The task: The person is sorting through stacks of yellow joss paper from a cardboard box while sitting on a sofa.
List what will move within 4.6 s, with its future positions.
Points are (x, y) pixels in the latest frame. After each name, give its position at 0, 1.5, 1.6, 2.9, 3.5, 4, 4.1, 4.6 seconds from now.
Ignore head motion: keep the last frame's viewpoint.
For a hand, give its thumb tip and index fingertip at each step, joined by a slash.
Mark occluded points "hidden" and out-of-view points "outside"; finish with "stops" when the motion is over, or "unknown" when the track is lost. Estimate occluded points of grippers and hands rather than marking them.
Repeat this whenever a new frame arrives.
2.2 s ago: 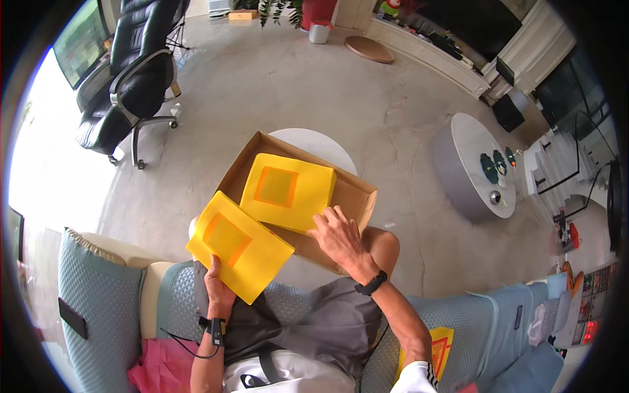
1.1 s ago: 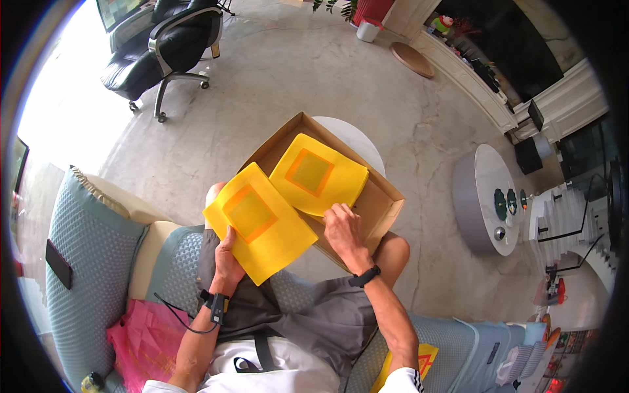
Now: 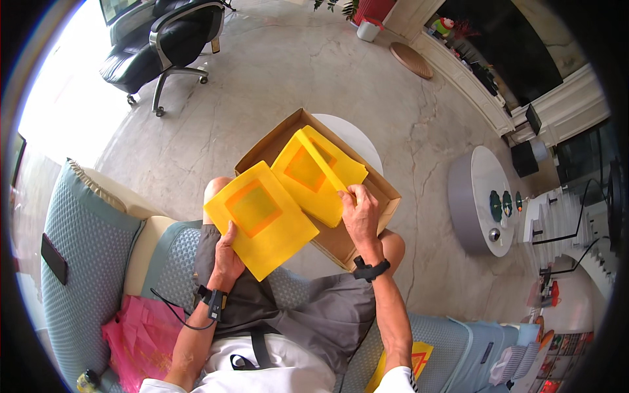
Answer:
yellow joss paper sheet: (313, 176) (261, 218) (261, 217) (261, 219) (259, 219) (261, 218) hidden hidden
yellow joss paper sheet: hidden (316, 175) (316, 175) (316, 175) (316, 173) (318, 174) (317, 173) (308, 188)
right hand: (343, 192)/(349, 191) (261, 265)/(255, 256) (260, 265)/(254, 256) (331, 231)/(333, 220) (332, 223)/(332, 213) (330, 212)/(333, 210) stops

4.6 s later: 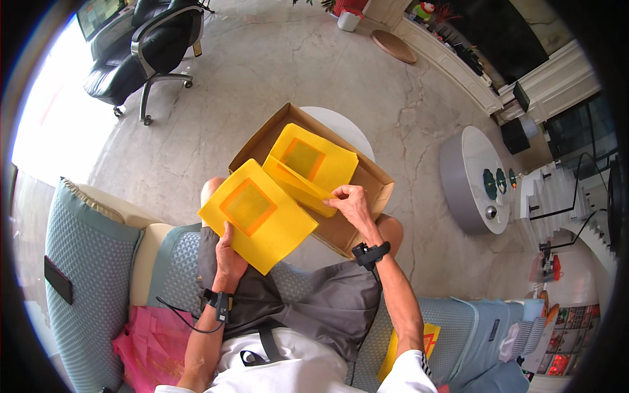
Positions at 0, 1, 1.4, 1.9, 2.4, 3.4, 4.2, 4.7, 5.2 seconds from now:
yellow joss paper sheet: (303, 181) (288, 163) (260, 208) (255, 213) (258, 215) (255, 214) (253, 213) (259, 215) (252, 219)
yellow joss paper sheet: hidden hidden (312, 166) (312, 166) (312, 166) (309, 168) (308, 164) (302, 181) (285, 182)
right hand: (325, 199)/(330, 197) (309, 209)/(309, 206) (274, 255)/(270, 249) (268, 264)/(265, 258) (269, 268)/(269, 261) (333, 190)/(343, 199) (322, 210)/(324, 199) (334, 188)/(337, 189) (292, 235)/(290, 226)

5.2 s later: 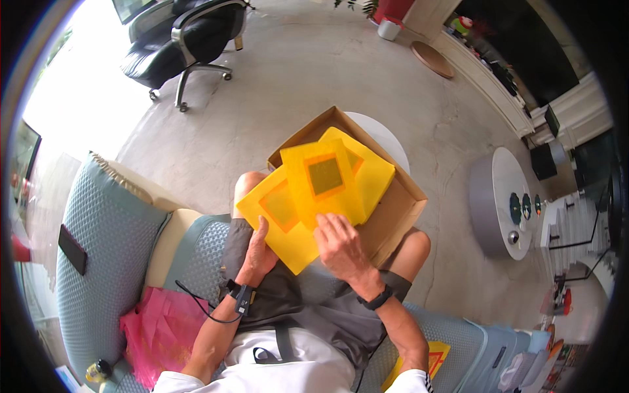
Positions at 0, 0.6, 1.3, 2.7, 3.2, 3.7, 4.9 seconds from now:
yellow joss paper sheet: (323, 184) (297, 211) (294, 212) (290, 214) (291, 211) (289, 212) (285, 213)
right hand: (323, 237)/(323, 227) (305, 262)/(304, 251) (300, 267)/(297, 255) (322, 261)/(327, 258) (328, 249)/(332, 244) (344, 228)/(346, 211) (356, 213)/(358, 210)

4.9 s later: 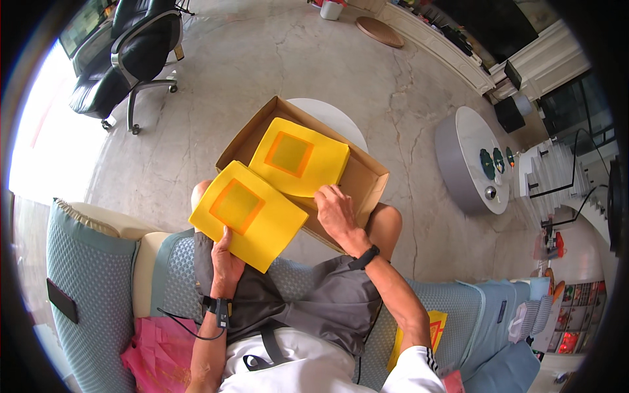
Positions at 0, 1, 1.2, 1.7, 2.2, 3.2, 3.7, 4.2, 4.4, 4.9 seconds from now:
right hand: (318, 200)/(319, 197) (321, 191)/(320, 191) (321, 190)/(321, 191) (321, 189)/(323, 189) (328, 191)/(325, 191) (422, 348)/(429, 335) (341, 199)/(344, 195) (322, 206)/(320, 197) (323, 202)/(321, 200) (320, 198)/(320, 200)

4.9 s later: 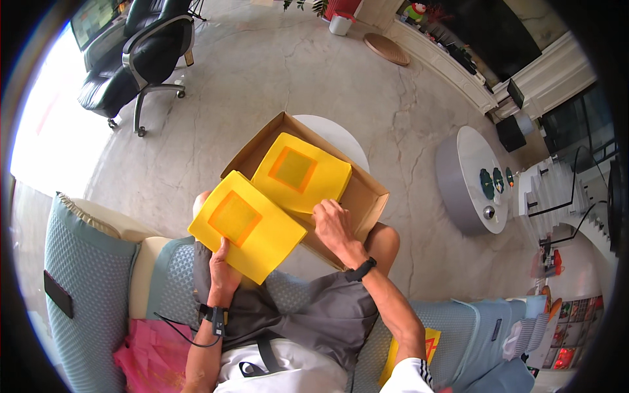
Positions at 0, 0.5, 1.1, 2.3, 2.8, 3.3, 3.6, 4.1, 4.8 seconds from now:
yellow joss paper sheet: (302, 174) (301, 173) (301, 173) (290, 191) (299, 174) (280, 175) (261, 205) (245, 221) (246, 225)
right hand: (319, 215)/(320, 217) (322, 209)/(323, 210) (315, 208)/(321, 207) (321, 204)/(322, 205) (320, 200)/(319, 191) (302, 215)/(303, 212) (271, 248)/(268, 243) (264, 269)/(258, 262) (259, 273)/(254, 265)

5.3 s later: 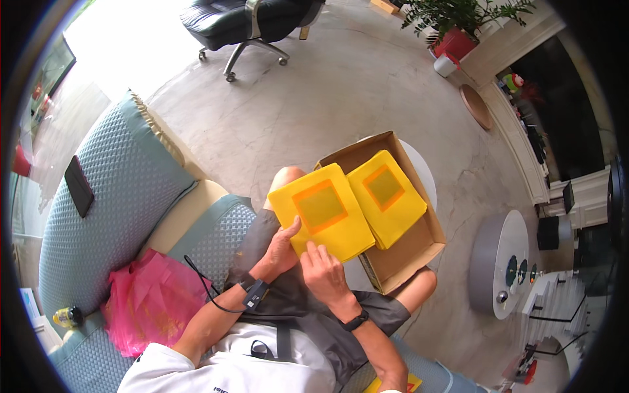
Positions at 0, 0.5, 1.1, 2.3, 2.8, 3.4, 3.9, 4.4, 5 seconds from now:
yellow joss paper sheet: (387, 197) (387, 197) (387, 197) (386, 192) (383, 183) (328, 213) (322, 216) stops
left hand: (297, 217)/(310, 213) (295, 216)/(307, 212) (291, 214)/(303, 210) (289, 214)/(303, 209) (291, 215)/(304, 210) (285, 213)/(310, 210) (295, 216)/(310, 212) (299, 219)/(310, 213) (294, 217)/(302, 210)
right hand: (309, 261)/(310, 258) (304, 263)/(304, 255) (374, 243)/(379, 244) (385, 232)/(390, 232) (384, 228)/(388, 225) (318, 261)/(319, 253) (311, 266)/(311, 258) (307, 268)/(309, 260) (319, 285)/(322, 279)

